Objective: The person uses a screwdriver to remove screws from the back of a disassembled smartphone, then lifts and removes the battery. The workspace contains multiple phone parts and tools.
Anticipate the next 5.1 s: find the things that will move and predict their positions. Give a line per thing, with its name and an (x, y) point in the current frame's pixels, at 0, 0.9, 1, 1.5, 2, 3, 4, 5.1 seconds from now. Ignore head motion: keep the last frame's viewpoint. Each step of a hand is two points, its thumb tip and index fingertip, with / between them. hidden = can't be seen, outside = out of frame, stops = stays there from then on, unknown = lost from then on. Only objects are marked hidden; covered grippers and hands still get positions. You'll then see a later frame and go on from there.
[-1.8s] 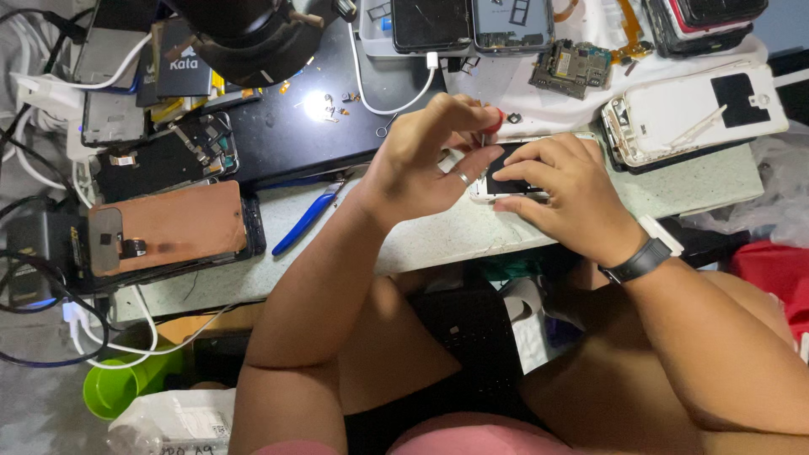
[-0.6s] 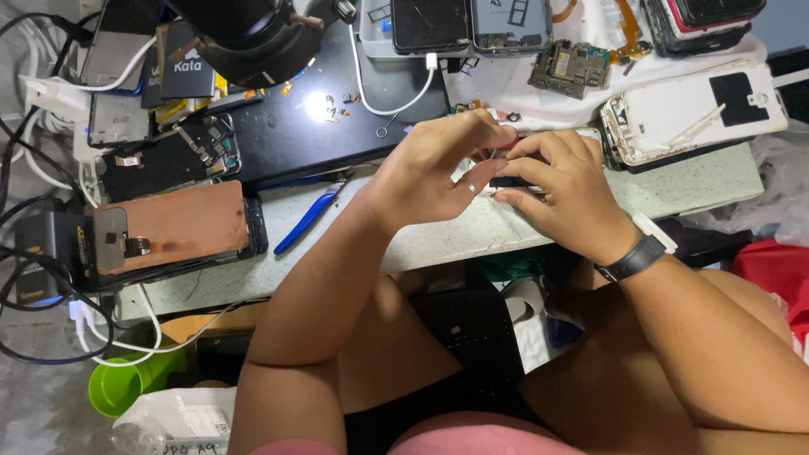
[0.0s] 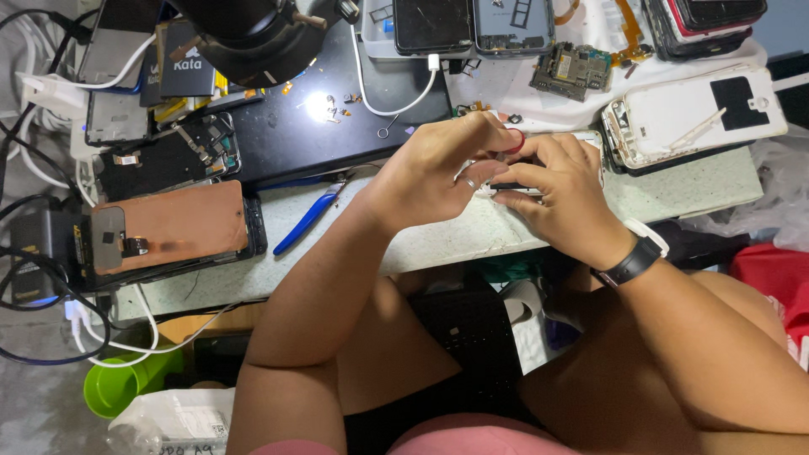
red-capped precision screwdriver: (502, 154) (499, 154) (496, 151) (497, 152) (497, 157) (498, 153) (502, 152) (487, 138)
left hand: (503, 168)/(505, 141) (509, 171)/(504, 141) (513, 171)/(493, 135) (514, 172)/(496, 136) (509, 175)/(496, 144) (510, 168)/(496, 139) (510, 166)/(510, 134) (497, 142)/(477, 107)

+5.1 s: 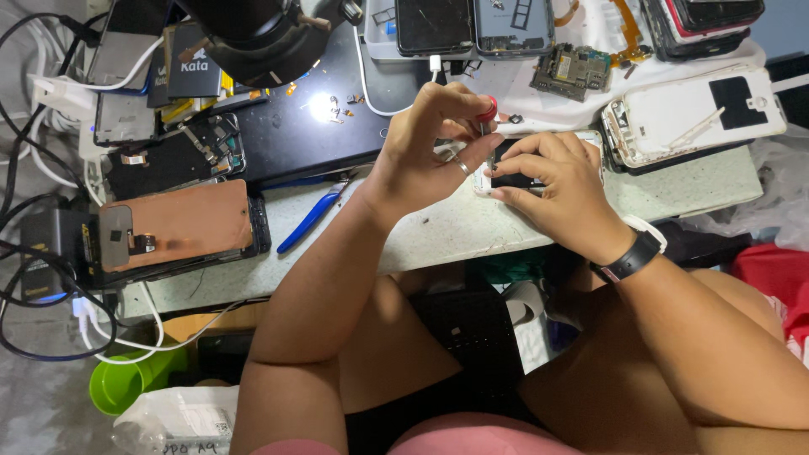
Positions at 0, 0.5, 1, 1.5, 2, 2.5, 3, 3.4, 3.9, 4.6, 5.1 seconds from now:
red-capped precision screwdriver: (488, 136) (483, 130) (492, 137) (489, 136) (501, 148) (505, 153) (506, 158) stops
left hand: (498, 141)/(478, 106) (494, 135)/(474, 99) (503, 146)/(486, 108) (500, 144)/(483, 105) (512, 160)/(504, 130) (518, 162)/(515, 132) (514, 172)/(512, 141) (520, 175)/(513, 137) (515, 169)/(517, 137) (518, 168)/(514, 137) (522, 176)/(519, 142)

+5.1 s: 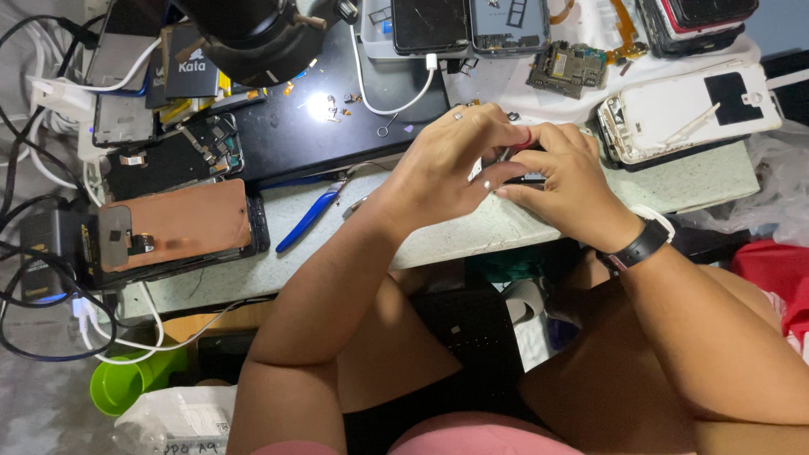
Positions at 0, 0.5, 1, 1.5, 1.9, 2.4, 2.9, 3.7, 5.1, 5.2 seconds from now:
red-capped precision screwdriver: (509, 152) (504, 152) (507, 152) (510, 156) (506, 152) (500, 145) (500, 144) (490, 130) (492, 137) (472, 145)
opened white smartphone with black battery: (531, 162) (532, 161) (531, 162) (532, 163) (531, 163) (530, 163) (530, 163) (531, 163) (494, 177) (485, 176)
left hand: (520, 173)/(516, 139) (520, 169)/(505, 136) (522, 173)/(512, 143) (521, 170)/(516, 147) (521, 169)/(511, 134) (513, 163)/(501, 128) (513, 162)/(504, 127) (505, 139)/(482, 105) (500, 142)/(490, 113) (485, 140)/(470, 113)
right hand: (501, 198)/(501, 173) (503, 197)/(501, 172) (502, 198)/(500, 174) (504, 197)/(504, 174) (503, 198)/(499, 172) (497, 200)/(506, 183) (495, 196)/(506, 182) (505, 192)/(515, 174) (501, 211)/(500, 191) (501, 209)/(499, 188)

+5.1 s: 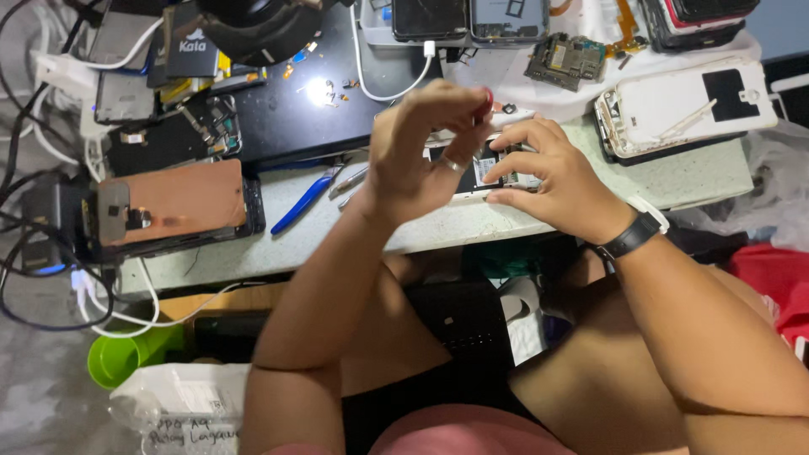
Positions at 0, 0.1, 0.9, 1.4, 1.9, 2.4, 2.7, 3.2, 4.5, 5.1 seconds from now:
red-capped precision screwdriver: (480, 124) (461, 132) (475, 154) (484, 162) (484, 156) (484, 158) (486, 157) (491, 156) (481, 156) (470, 148)
left hand: (489, 130)/(477, 99) (475, 128)/(458, 99) (488, 159)/(479, 136) (485, 172)/(483, 149) (490, 176)/(483, 147) (496, 175)/(486, 142) (496, 176)/(489, 142) (496, 172)/(497, 142) (496, 173)/(485, 141) (489, 166)/(460, 125)

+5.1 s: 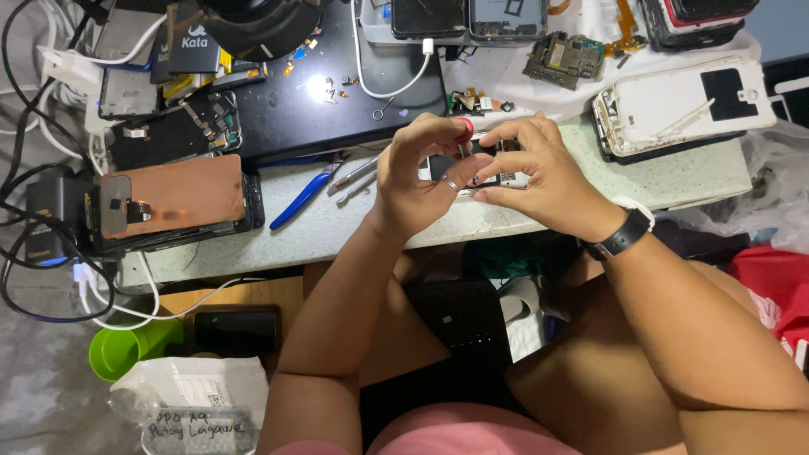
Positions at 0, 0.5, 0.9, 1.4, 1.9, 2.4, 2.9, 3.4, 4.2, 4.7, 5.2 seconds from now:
red-capped precision screwdriver: (466, 145) (461, 141) (470, 139) (498, 147) (508, 150) (524, 146) (547, 144) (546, 145) (545, 154) (545, 151) (550, 144)
opened white smartphone with black battery: (478, 168) (478, 170) (481, 168) (483, 166) (483, 165) (484, 167) (494, 162) (496, 167) stops
left hand: (486, 163)/(457, 121) (478, 151)/(448, 111) (490, 153)/(458, 110) (501, 167)/(489, 130) (513, 171)/(506, 134) (524, 166)/(530, 127) (538, 163)/(542, 131) (540, 166)/(548, 139) (546, 181)/(547, 147) (548, 178)/(546, 143) (545, 167)/(549, 132)
right hand: (482, 201)/(484, 185) (485, 190)/(489, 178) (485, 196)/(495, 182) (522, 193)/(519, 174) (521, 191)/(521, 174) (522, 193)/(520, 170) (522, 198)/(526, 176) (525, 197)/(531, 173) (526, 196)/(528, 165) (528, 198)/(533, 173) (526, 197)/(534, 172)

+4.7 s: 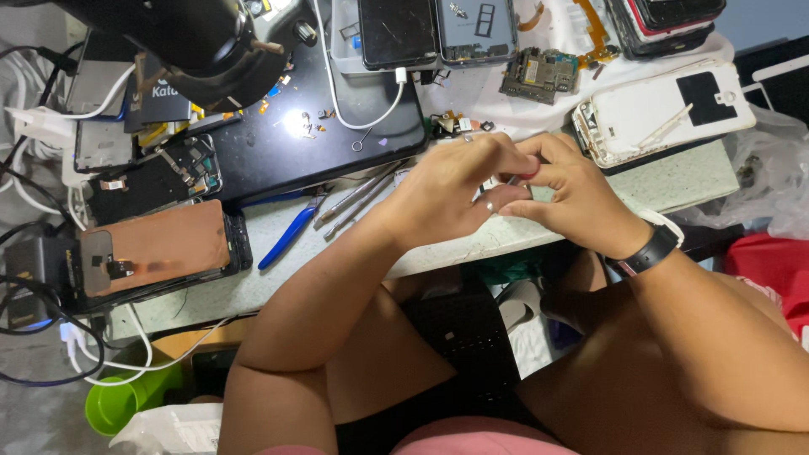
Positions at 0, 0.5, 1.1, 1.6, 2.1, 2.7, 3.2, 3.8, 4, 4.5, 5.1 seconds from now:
red-capped precision screwdriver: (520, 174) (522, 170) (516, 177) (518, 173) (505, 165) (499, 156) (504, 158) (497, 149) (495, 145) (493, 143) (459, 121)
left hand: (525, 200)/(520, 167) (519, 193)/(519, 160) (522, 199)/(516, 165) (519, 197)/(520, 161) (517, 189)/(500, 150) (510, 178)/(493, 137) (515, 179)/(497, 141) (514, 163)/(488, 122) (512, 158)/(482, 118) (509, 152)/(483, 113) (476, 127)/(444, 92)
right hand: (509, 215)/(512, 190) (508, 214)/(514, 189) (509, 216)/(508, 191) (506, 215)/(509, 190) (506, 217)/(502, 189) (510, 202)/(517, 193) (509, 212)/(519, 191) (505, 211)/(522, 196) (506, 209)/(523, 196) (507, 200)/(518, 186) (502, 214)/(507, 169)

